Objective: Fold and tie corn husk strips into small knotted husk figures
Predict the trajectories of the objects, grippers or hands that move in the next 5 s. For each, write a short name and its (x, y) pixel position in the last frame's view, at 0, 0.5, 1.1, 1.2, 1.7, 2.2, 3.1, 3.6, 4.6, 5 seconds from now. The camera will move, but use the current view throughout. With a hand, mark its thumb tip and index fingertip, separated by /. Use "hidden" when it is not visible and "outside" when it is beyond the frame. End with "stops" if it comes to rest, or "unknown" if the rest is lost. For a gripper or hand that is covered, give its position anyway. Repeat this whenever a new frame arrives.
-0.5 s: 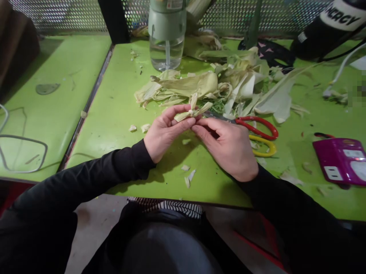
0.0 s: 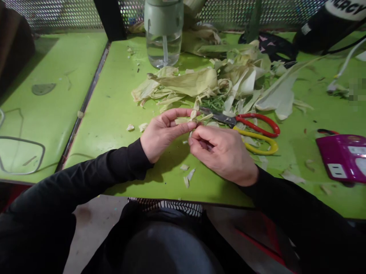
small knotted corn husk figure: (194, 117) (194, 120) (192, 126) (191, 127) (197, 122) (196, 117) (196, 123) (198, 129) (195, 124) (193, 129)
left hand: (200, 124)/(196, 115) (205, 131)/(195, 119) (203, 124)/(200, 128) (206, 128)/(202, 132) (199, 121)/(204, 124) (194, 110)/(202, 116) (192, 127)/(190, 132) (194, 134)/(185, 141) (200, 133)/(194, 120) (202, 140)/(195, 126)
right hand: (192, 139)/(200, 150) (194, 121)/(197, 120) (201, 116)/(202, 121) (199, 118)/(201, 124) (208, 108)/(207, 114) (196, 123)/(195, 124) (196, 129)/(194, 120) (193, 137)/(196, 133) (195, 123)/(199, 126) (195, 125)/(202, 141)

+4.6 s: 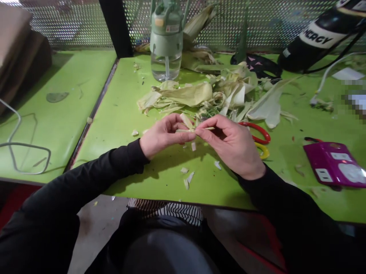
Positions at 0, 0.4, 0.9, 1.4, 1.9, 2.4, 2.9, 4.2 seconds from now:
small knotted corn husk figure: (193, 131) (191, 135) (190, 128) (191, 122) (184, 113) (193, 126) (197, 133) (203, 148)
left hand: (197, 138)/(192, 127) (199, 144)/(193, 132) (192, 130)/(192, 127) (194, 131)/(195, 135) (188, 112)/(195, 119) (200, 128)/(195, 139) (195, 138)/(195, 144) (209, 152)/(197, 165)
right hand: (193, 129)/(196, 133) (193, 132)/(200, 145) (199, 127)/(192, 120) (192, 129)/(186, 134) (177, 147)/(178, 155) (186, 142)/(193, 120) (195, 144)/(193, 145) (201, 134)/(206, 143)

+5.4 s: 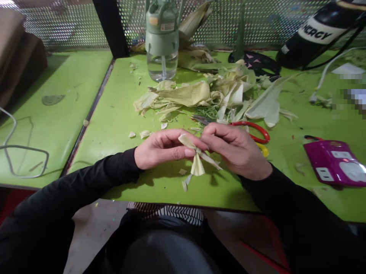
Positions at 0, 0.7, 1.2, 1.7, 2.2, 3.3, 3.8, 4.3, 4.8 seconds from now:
small knotted corn husk figure: (197, 151) (189, 132) (188, 145) (192, 129) (192, 130) (192, 111) (205, 113) (207, 108) (200, 102)
left hand: (200, 155)/(206, 153) (186, 132)/(191, 124) (192, 150)/(197, 142) (189, 128)/(190, 122) (195, 147)/(192, 124) (195, 117)/(195, 115) (198, 143)/(208, 132) (207, 116)/(206, 122) (202, 110)/(194, 119)
right hand: (199, 135)/(207, 149) (192, 140)/(196, 145) (195, 150)/(198, 164) (200, 124)/(198, 120) (192, 126)/(197, 136) (188, 105)/(188, 109) (213, 89)/(214, 101) (205, 108)/(203, 110) (200, 117)/(204, 112)

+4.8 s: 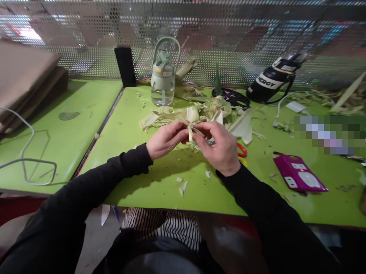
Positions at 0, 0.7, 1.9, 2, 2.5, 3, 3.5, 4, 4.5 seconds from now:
small knotted corn husk figure: (191, 124) (190, 129) (191, 133) (193, 134) (190, 129) (188, 130) (190, 132) (193, 133) (190, 131)
left hand: (193, 130)/(187, 135) (190, 131)/(188, 136) (196, 135)/(191, 140) (198, 135)/(191, 141) (194, 134)/(191, 134) (190, 130)/(185, 133) (196, 133)/(190, 137) (194, 134)/(192, 135) (190, 136)/(189, 130)
right hand: (192, 134)/(194, 131) (188, 139)/(191, 143) (196, 138)/(195, 145) (195, 139)/(196, 148) (193, 134)/(194, 130) (194, 135)/(195, 141) (194, 137)/(194, 145) (192, 141)/(192, 149) (193, 133)/(190, 122)

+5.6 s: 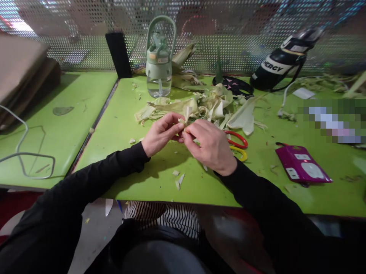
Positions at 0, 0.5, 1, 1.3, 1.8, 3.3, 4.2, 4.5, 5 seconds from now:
small knotted corn husk figure: (185, 127) (188, 126) (195, 137) (189, 124) (186, 138) (192, 139) (191, 131) (187, 129) (188, 130)
left hand: (189, 123)/(184, 122) (191, 128)/(186, 131) (193, 139)/(194, 143) (193, 129)/(190, 130) (194, 133)/(187, 139) (193, 135)/(192, 143) (191, 133)/(188, 146) (188, 131)/(185, 144) (190, 132)/(186, 130)
right hand: (185, 132)/(187, 141) (191, 120)/(186, 122) (192, 122)/(195, 128) (196, 117)/(195, 134) (188, 129)/(201, 143) (185, 125)/(189, 133) (191, 118)/(189, 121) (184, 122)/(187, 125) (189, 120)/(182, 123)

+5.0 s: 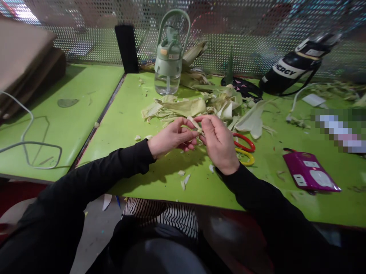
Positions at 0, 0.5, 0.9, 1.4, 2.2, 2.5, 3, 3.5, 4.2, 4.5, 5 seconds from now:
small knotted corn husk figure: (198, 129) (199, 129) (195, 124) (200, 130) (188, 118) (190, 119) (189, 118) (191, 120) (194, 124) (191, 123) (190, 127)
left hand: (199, 132)/(195, 130) (195, 125)/(190, 126) (195, 125)/(195, 121) (207, 132)/(203, 129) (186, 123)/(191, 121) (189, 122)/(189, 126) (189, 123)/(188, 120) (191, 124)/(190, 127) (194, 121)/(196, 122) (192, 123)/(192, 121) (191, 129)/(193, 126)
right hand: (200, 119)/(191, 122) (204, 117)/(194, 118) (194, 128)/(200, 139) (200, 135)/(209, 148) (219, 110)/(216, 112) (218, 116)/(216, 115) (209, 120)/(207, 120) (200, 127)/(197, 120) (192, 135)/(186, 133) (190, 138)/(184, 135) (191, 130)/(194, 128)

